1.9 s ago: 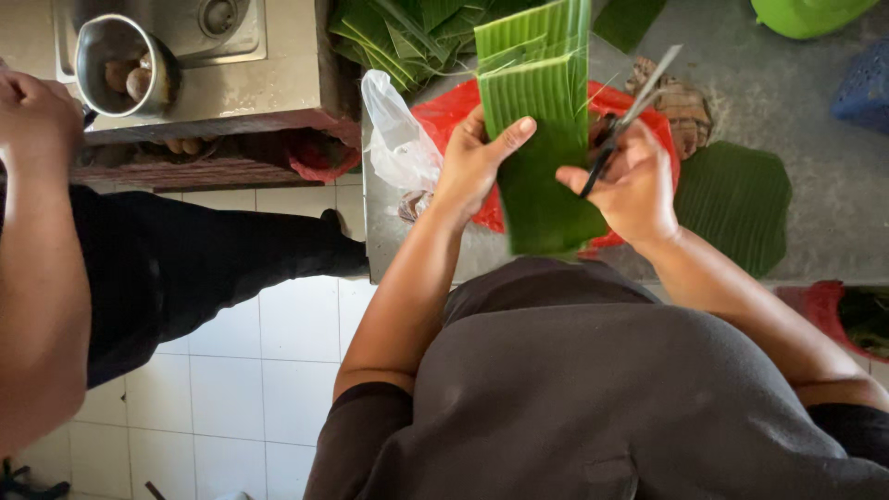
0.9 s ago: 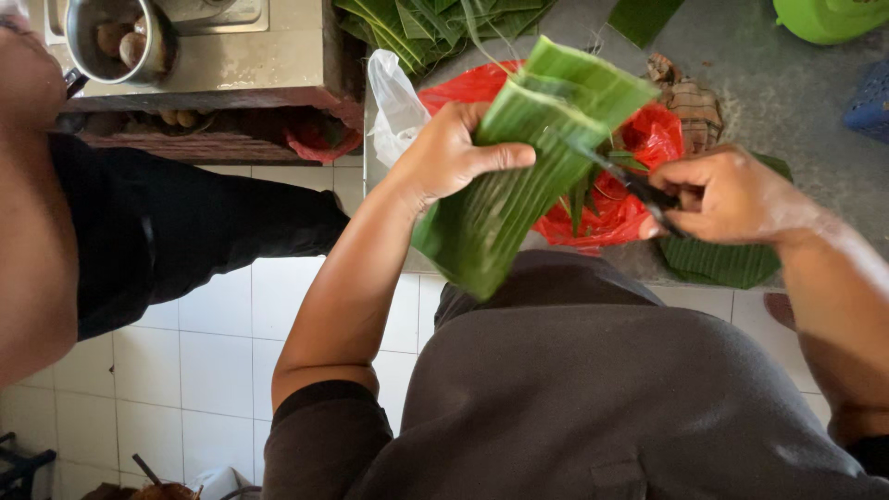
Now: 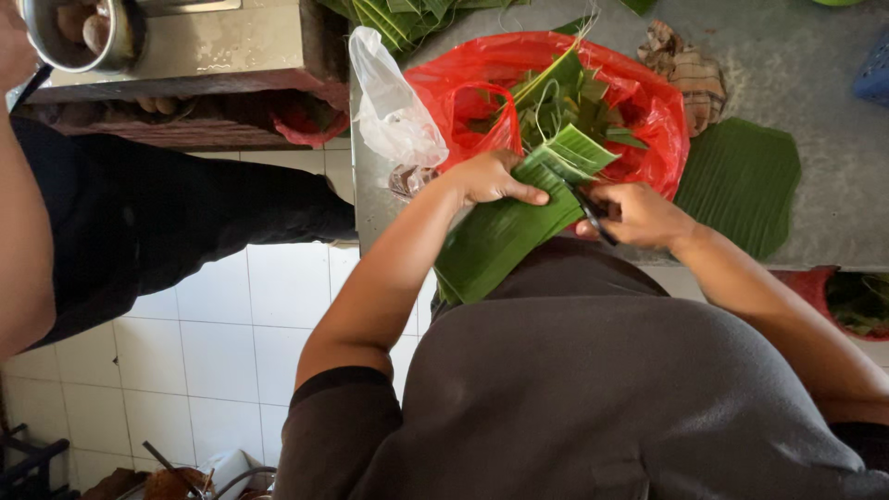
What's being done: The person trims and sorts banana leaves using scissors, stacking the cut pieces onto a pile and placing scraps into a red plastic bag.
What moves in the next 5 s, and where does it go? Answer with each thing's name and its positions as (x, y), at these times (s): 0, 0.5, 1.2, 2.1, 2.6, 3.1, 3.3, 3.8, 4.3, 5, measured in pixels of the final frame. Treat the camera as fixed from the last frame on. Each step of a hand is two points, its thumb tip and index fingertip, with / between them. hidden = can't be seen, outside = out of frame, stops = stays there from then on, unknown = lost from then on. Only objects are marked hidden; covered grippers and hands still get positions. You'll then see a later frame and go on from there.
black-handled scissors: (581, 201) (579, 206) (615, 132) (658, 138) (641, 158) (631, 156) (620, 165) (606, 169) (592, 181) (595, 188)
folded banana leaf stack: (511, 222) (513, 224) (534, 177) (540, 134) (530, 151) (522, 150) (522, 162) (525, 178) (527, 206) (524, 211)
left hand: (538, 197)/(536, 176) (542, 205)/(546, 185) (548, 176)/(538, 153) (524, 103)/(541, 87) (529, 136)/(535, 104) (532, 142)/(520, 113) (541, 159)/(539, 128) (544, 173)/(545, 145) (557, 192)/(549, 148) (557, 196)/(561, 165)
right hand: (580, 227)/(590, 213) (570, 227)/(582, 224) (630, 155)/(587, 179) (590, 194)/(618, 159) (657, 228)/(664, 181) (675, 196)/(664, 179) (655, 206)/(653, 191) (639, 206)/(635, 199) (611, 227)/(615, 206) (604, 214)/(609, 209)

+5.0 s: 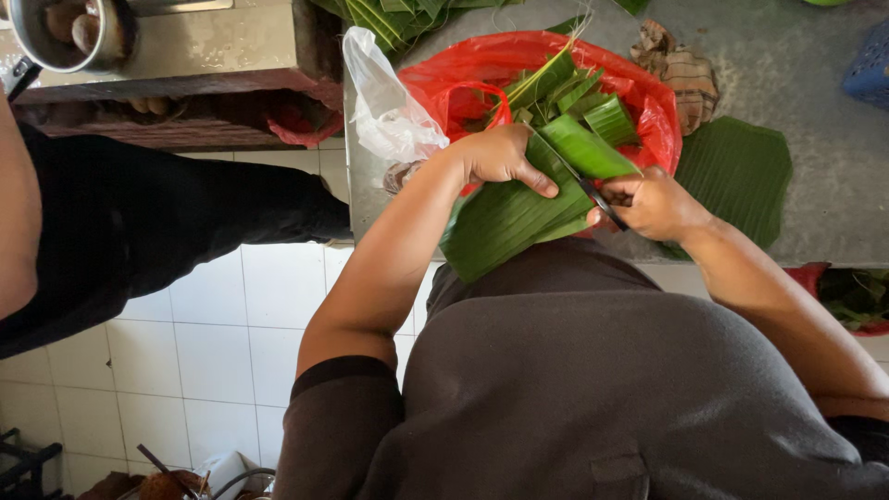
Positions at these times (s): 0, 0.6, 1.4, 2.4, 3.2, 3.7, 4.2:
black-handled scissors: (588, 187) (589, 167) (590, 154) (594, 171) (583, 181) (581, 165) (658, 95)
folded banana leaf stack: (517, 211) (532, 133) (541, 152) (515, 178) (515, 186) (518, 179) (561, 151)
left hand: (550, 196)/(554, 165) (513, 68)/(514, 53) (540, 103)/(539, 90) (545, 139)/(537, 126) (546, 149)/(541, 131) (551, 145)/(543, 129) (595, 231)/(618, 218)
right hand: (597, 214)/(602, 208) (592, 226)/(599, 196) (583, 212)/(595, 199) (608, 207)/(608, 212) (593, 219)/(609, 219) (600, 205)/(604, 215) (620, 146)/(614, 140)

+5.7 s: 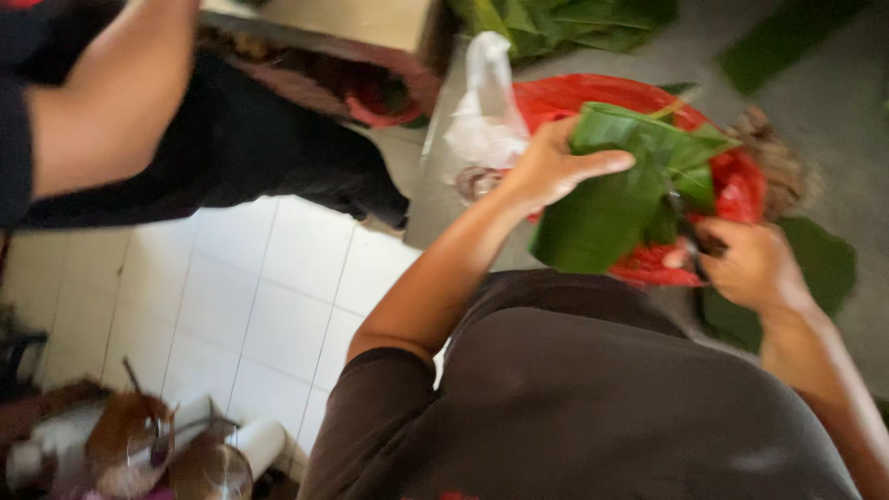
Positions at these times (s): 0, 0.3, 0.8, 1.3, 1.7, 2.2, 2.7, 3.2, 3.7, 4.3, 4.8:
black-handled scissors: (682, 219) (647, 199) (664, 214) (650, 238) (689, 197) outside (730, 285) (844, 293) (877, 279) (864, 299) (863, 303)
folded banana leaf stack: (608, 192) (592, 194) (598, 211) (580, 221) (574, 166) (771, 194) (776, 276) stops
left hand: (625, 164)/(628, 140) (618, 170)/(617, 148) (630, 187)/(624, 157) (611, 192)/(602, 165) (567, 116)/(604, 112) (621, 86)/(662, 76) (695, 468)/outside (642, 465)/(695, 461) outside (480, 8)/(445, 22) outside
right hand: (694, 251)/(697, 239) (671, 252)/(668, 245) (649, 245)/(659, 244) (634, 246)/(643, 257) (666, 249)/(647, 212) (833, 229)/(852, 214) (727, 310)/(752, 300) (810, 295)/(813, 301) (840, 282)/(846, 293) (806, 310)/(835, 329) (808, 285)/(855, 305)

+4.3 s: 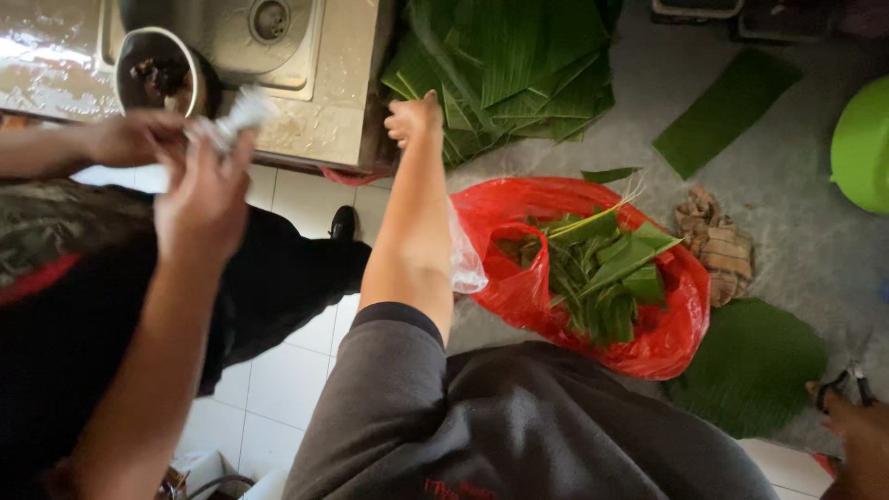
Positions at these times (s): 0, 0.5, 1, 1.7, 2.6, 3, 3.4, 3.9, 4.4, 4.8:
black-handled scissors: (851, 372) (850, 382) (852, 397) (869, 395) (872, 371) (694, 298) (682, 292) (654, 219) (749, 289) (833, 299)
bunch of banana leaves: (507, 42) (507, 42) (515, 51) (489, 34) (544, 174) (566, 255) (568, 264) (493, 240) (455, 227) (528, 259)
single banana leaf piece: hidden hidden hidden hidden hidden hidden hidden (578, 241) (659, 298) (644, 342)
left hand: (432, 93)/(398, 107) (529, 70)/(464, 72) (531, 79)/(480, 72) (510, 75)/(459, 61) (503, 216)/(517, 192) (539, 280)/(538, 256) (527, 287)/(529, 276) (464, 286)/(479, 241) (443, 282)/(433, 220) (507, 300)/(522, 257)
right hand: (795, 384)/(826, 402) (794, 364)/(843, 380) (794, 370)/(824, 403) (809, 387)/(839, 440) (857, 359)/(838, 363) (653, 332)/(665, 308) (630, 310)/(676, 298) (621, 245)/(670, 234) (699, 292)/(745, 276) (717, 280)/(767, 246)

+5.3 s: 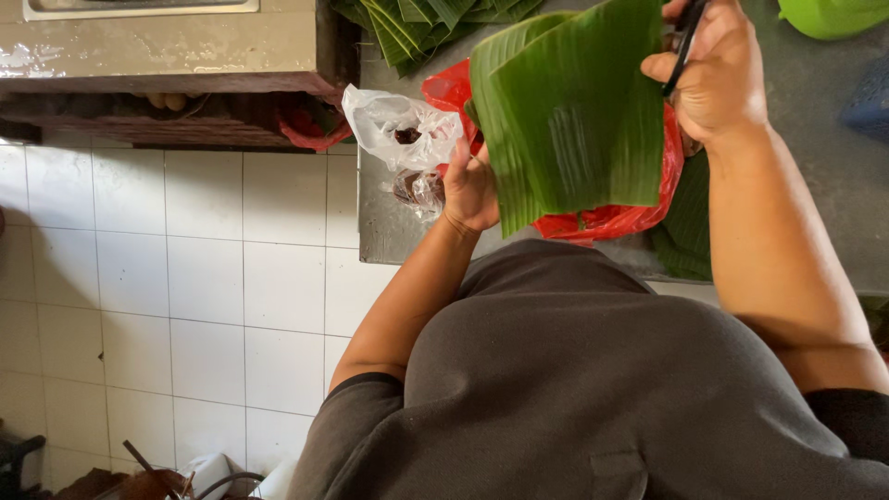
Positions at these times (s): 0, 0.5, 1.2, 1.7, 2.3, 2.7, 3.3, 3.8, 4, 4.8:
black-handled scissors: (689, 25) (669, 29) (649, 36) (634, 97) (697, 132) (649, 97) (671, 87) (633, 111) (610, 104) (632, 149)
bunch of banana leaves: (507, 125) (517, 99) (517, 120) (362, 95) (629, 92) (598, 145) (565, 127) (560, 129) (561, 141) (471, 165)
single banana leaf piece: (581, 111) (586, 127) (606, 97) (565, 108) (552, 107) stops
left hand: (460, 135)/(521, 114) (468, 156)/(526, 129) (500, 163)/(501, 127) (367, 131)/(350, 101) (536, 168)/(561, 169) (555, 146)/(605, 95) (522, 106)/(537, 97) (568, 142)/(554, 115) (572, 150)/(558, 118) (482, 171)/(471, 127)
right hand: (647, 69)/(671, 23) (635, 67)/(660, 27) (630, 20)/(643, 12) (616, 144)/(640, 124) (705, 82)/(605, 89) (599, 182)/(616, 86) (603, 143)/(631, 88) (600, 144)/(645, 98) (587, 127)/(635, 93) (620, 191)/(625, 165)

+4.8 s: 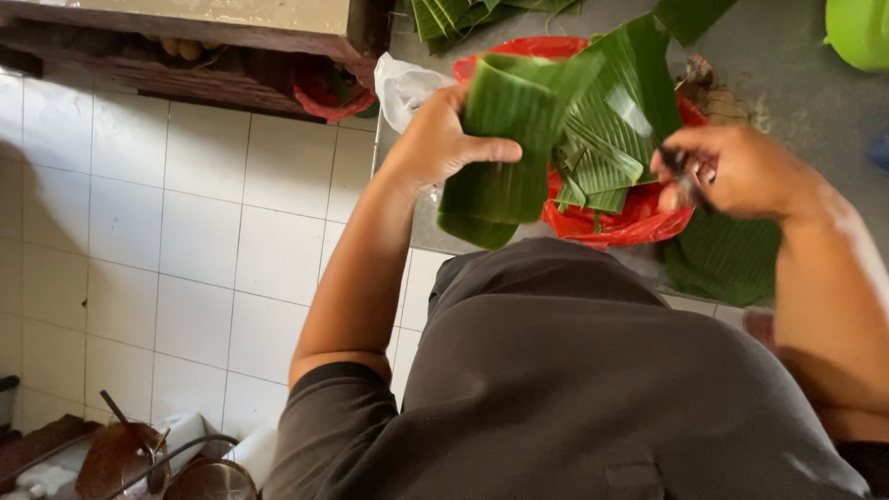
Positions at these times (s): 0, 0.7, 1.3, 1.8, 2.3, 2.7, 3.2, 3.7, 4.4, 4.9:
black-handled scissors: (664, 153) (644, 173) (637, 169) (617, 182) (608, 186) (685, 92) (684, 119) (609, 192) (604, 182) (605, 168)
bunch of banana leaves: (503, 150) (524, 165) (512, 184) (504, 203) (517, 205) (589, 150) (555, 130) (533, 115) (543, 130) (553, 142)
left hand: (514, 157)/(507, 111) (535, 181)/(549, 113) (549, 149)/(552, 135) (544, 166)/(537, 157) (556, 178)/(555, 174) (585, 227)/(619, 222) (556, 112)/(559, 98) (528, 93)/(523, 74) (544, 110)/(542, 86) (558, 128)/(556, 110)
right hand: (647, 194)/(653, 168) (644, 233)/(647, 179) (653, 229)/(676, 192) (627, 224)/(635, 187) (600, 220)/(634, 215) (637, 145)/(633, 124) (627, 181)/(633, 156) (611, 234)/(620, 219) (592, 222)/(609, 217) (590, 224)/(606, 209)

